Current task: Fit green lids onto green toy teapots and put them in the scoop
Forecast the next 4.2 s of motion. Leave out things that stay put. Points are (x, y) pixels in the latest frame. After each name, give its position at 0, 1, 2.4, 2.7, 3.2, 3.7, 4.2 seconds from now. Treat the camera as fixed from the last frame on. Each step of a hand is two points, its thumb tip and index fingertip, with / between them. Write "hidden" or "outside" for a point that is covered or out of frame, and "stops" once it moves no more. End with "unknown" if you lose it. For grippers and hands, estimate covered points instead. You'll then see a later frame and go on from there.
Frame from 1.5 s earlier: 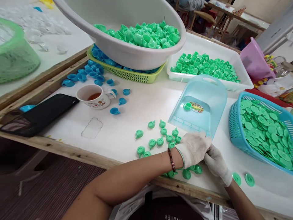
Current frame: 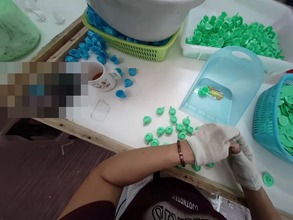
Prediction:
green lid: (233, 141) (232, 138) (234, 138) (233, 137) (239, 138) (231, 134) (233, 132)
left hand: (232, 142)/(231, 143) (237, 139)/(231, 142) (241, 138)/(235, 141) (239, 136)/(233, 140) (235, 138)/(232, 139) (232, 136)/(228, 137) (237, 134)/(232, 133)
right hand: (232, 143)/(229, 138) (236, 147)/(232, 137) (238, 147)/(231, 141) (236, 146)/(228, 139) (234, 147)/(232, 138) (230, 142)/(224, 136) (235, 141)/(231, 133)

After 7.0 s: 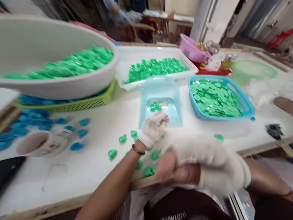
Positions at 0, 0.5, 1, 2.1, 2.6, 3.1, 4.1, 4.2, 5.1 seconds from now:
green lid: (219, 138) (221, 138) (191, 135) (175, 139) (175, 141) (174, 138) hidden hidden hidden
green lid: hidden (211, 145) (211, 145) (211, 145) (211, 145) (207, 142) (200, 137) (185, 137) (181, 144)
green toy teapot: hidden hidden hidden (176, 142) (176, 144) (175, 141) (155, 101) stops
green toy teapot: hidden hidden hidden hidden hidden hidden (171, 131) (172, 133) (179, 146)
left hand: (167, 121)/(168, 121) (168, 130)/(168, 134) (169, 136)/(166, 138) (173, 139)/(173, 139) (171, 140)/(172, 138) (174, 142)/(173, 138) (175, 131)/(175, 135) (176, 131)/(176, 137) (178, 143)/(179, 143)
right hand: (181, 181)/(161, 177) (226, 140)/(223, 135) (195, 139)/(193, 140) (175, 139)/(175, 136) (172, 136)/(173, 138) (172, 136)/(173, 136) (203, 138)/(202, 139) (193, 138)/(190, 139) (179, 147)/(180, 143)

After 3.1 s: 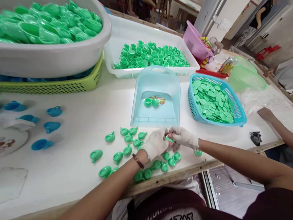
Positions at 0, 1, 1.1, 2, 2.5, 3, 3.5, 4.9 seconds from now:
green lid: (202, 145) (196, 140) (182, 140) (176, 146) (175, 146) (175, 145) hidden hidden
green toy teapot: (168, 140) (151, 95) stops
green toy teapot: hidden (167, 131) (167, 132) (173, 147) (173, 147) (173, 147) (164, 98) (164, 98)
left hand: (169, 143)/(169, 139) (173, 134)/(172, 137) (175, 134)/(174, 140) (173, 144)/(174, 144) (175, 146)/(175, 143) (175, 149)/(175, 142) (171, 158)/(172, 154) unknown
right hand: (167, 136)/(169, 136) (198, 141)/(197, 141) (190, 141)/(187, 141) (175, 148)/(176, 144) (173, 142)/(176, 144) (174, 143)/(174, 143) (191, 138)/(190, 134) unknown

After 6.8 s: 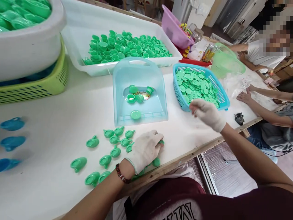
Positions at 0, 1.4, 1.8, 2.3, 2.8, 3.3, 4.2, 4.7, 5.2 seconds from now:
green lid: hidden (161, 137) (161, 139) (161, 139) (160, 140) (156, 131) hidden hidden hidden
green lid: hidden hidden hidden hidden hidden hidden (166, 122) (155, 134) (157, 136)
green toy teapot: (161, 142) (159, 138) (159, 140) (160, 141) (159, 141) (156, 132) (140, 87) stops
left hand: (161, 145)/(161, 146) (157, 138)/(159, 138) (158, 138)/(158, 138) (158, 138)/(159, 138) (158, 141)/(158, 138) (150, 131)/(147, 130) (151, 127)/(152, 134) (154, 135)/(155, 134) (154, 137)/(156, 135)
right hand: (192, 110)/(190, 111) (162, 138)/(164, 134) (159, 137)/(162, 136) (160, 142)/(160, 137) (158, 138)/(158, 137) (159, 125)/(158, 123) (174, 123)/(169, 125) (162, 137)/(156, 136) (158, 136)/(159, 135)

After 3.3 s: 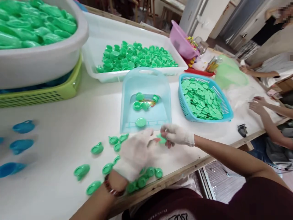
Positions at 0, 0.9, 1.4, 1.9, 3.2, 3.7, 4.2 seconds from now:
green lid: hidden (172, 132) (160, 143) (162, 145) (164, 151) (161, 148) hidden
green toy teapot: (161, 141) (149, 95) stops
green toy teapot: hidden hidden (158, 143) (160, 145) (163, 152) (160, 149) (154, 105)
left hand: (156, 140)/(152, 139) (157, 136)/(157, 142) (159, 144)/(160, 142) (159, 145)/(161, 144) (163, 153)/(162, 147) (162, 152)/(160, 142) (156, 164)/(157, 162)
right hand: (164, 134)/(163, 131) (179, 133)/(174, 134) (167, 146)/(161, 145) (162, 144)/(163, 144) (163, 150)/(162, 148) (164, 151)/(164, 148) (203, 103)/(203, 101)

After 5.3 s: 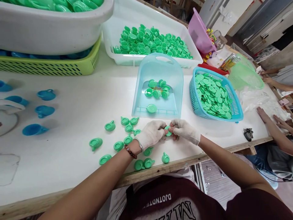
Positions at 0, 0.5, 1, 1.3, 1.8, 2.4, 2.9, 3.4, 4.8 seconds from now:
green lid: hidden hidden hidden hidden hidden (194, 111) (168, 131) (167, 129) hidden
green toy teapot: (167, 131) (167, 129) (166, 129) (167, 130) (158, 82) stops
green toy teapot: (165, 158) (165, 158) (165, 158) (165, 158) (167, 155) (167, 130) (166, 132) (165, 131) (162, 88)
left hand: (165, 131)/(165, 134) (165, 132)/(166, 131) (166, 134)/(166, 130) (167, 133)/(167, 128) (167, 156)/(168, 155) (166, 126)/(167, 131) (165, 130)/(166, 132) (166, 133)/(165, 130) (163, 124)/(163, 128)
right hand: (167, 130)/(170, 129) (167, 132)/(168, 129) (165, 130)/(167, 130) (165, 128)/(167, 128) (209, 96)/(210, 98) (196, 111)/(195, 111) (166, 130)/(170, 129) (164, 127)/(169, 129) (190, 111)/(188, 111)

